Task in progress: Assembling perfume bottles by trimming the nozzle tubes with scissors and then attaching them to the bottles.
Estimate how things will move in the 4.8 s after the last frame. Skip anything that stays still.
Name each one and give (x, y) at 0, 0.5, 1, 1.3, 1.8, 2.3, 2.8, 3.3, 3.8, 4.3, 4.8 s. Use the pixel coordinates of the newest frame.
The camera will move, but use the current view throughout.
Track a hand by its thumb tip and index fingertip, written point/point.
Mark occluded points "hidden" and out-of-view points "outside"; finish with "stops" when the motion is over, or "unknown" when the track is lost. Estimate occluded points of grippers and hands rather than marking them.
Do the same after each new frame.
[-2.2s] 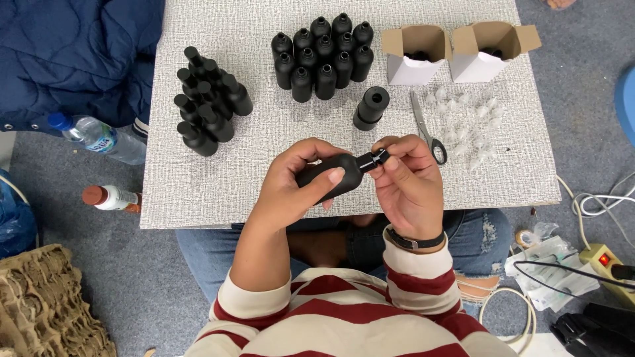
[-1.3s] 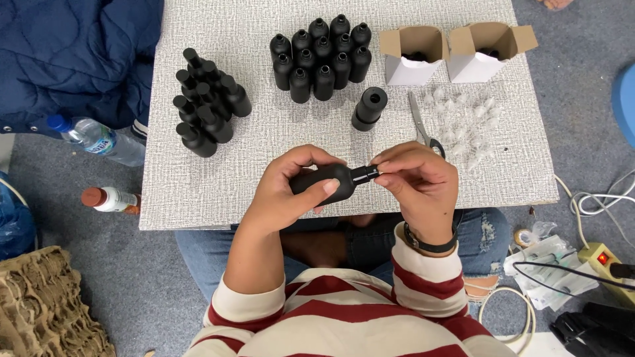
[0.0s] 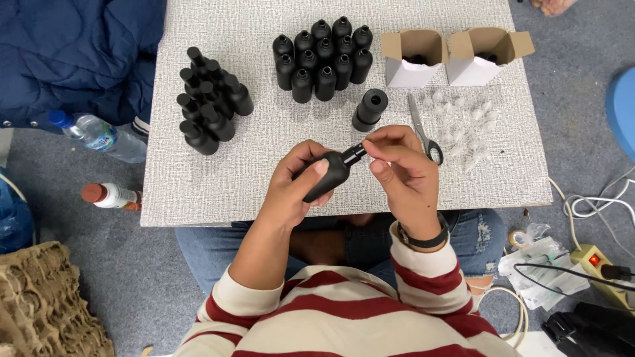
black perfume bottle with spray nozzle: (328, 173) (321, 170) (322, 164) (320, 165) (321, 162) (338, 135) (362, 147) (368, 150) stops
left hand: (320, 165)/(329, 164) (317, 159)/(325, 160) (320, 153)/(328, 155) (318, 154)/(327, 154) (317, 152)/(327, 150) (321, 133)/(336, 113) (326, 140)/(331, 120) (329, 141)/(337, 128) (332, 142)/(332, 124) stops
right hand: (371, 160)/(364, 142) (367, 162)/(354, 146) (367, 159)/(355, 148) (366, 160)/(354, 155) (366, 156)/(353, 148) (339, 167)/(333, 137) (363, 176)/(386, 142) (393, 162)/(385, 132) (397, 162)/(391, 135) (394, 164)/(393, 134) (397, 163)/(400, 130)

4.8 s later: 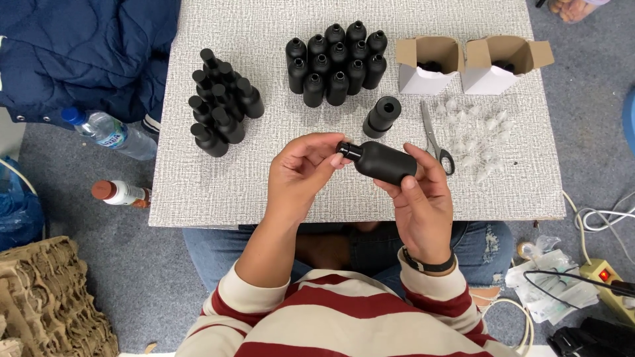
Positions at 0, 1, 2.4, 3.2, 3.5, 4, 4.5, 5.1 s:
black perfume bottle with spray nozzle: (382, 163) (376, 167) (372, 169) (369, 172) (365, 173) stops
left hand: (341, 157)/(339, 135) (336, 160)/(336, 143) (333, 157)/(324, 135) (328, 159)/(315, 140) (328, 156)/(316, 137) (323, 155)/(311, 139) (329, 158)/(314, 147) (333, 163)/(318, 152)
right hand: (407, 178)/(410, 144) (397, 184)/(406, 157) (383, 193)/(395, 156) (388, 190)/(391, 155) (384, 194)/(384, 161) (384, 191)/(385, 170) (379, 192)/(373, 164) (392, 180)/(378, 154)

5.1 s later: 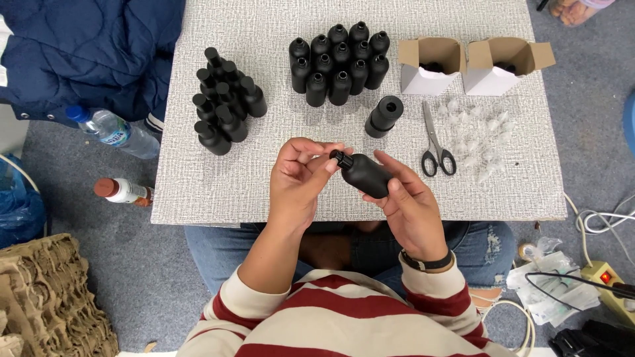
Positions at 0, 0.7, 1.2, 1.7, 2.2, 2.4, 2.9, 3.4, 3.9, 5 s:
left hand: (335, 162)/(320, 151) (332, 159)/(317, 139) (333, 158)/(317, 147) (329, 156)/(315, 135) (331, 157)/(313, 142) (331, 158)/(313, 144) (330, 157)/(316, 146) (334, 159)/(334, 145) (330, 156)/(329, 144) (341, 170)/(343, 142)
right hand: (393, 179)/(380, 154) (400, 181)/(388, 160) (394, 185)/(380, 162) (378, 203)/(387, 166) (377, 200)/(389, 158) (372, 203)/(382, 165) (382, 192)/(387, 166) (370, 202)/(386, 163) (375, 193)/(375, 165) (379, 196)/(375, 172)

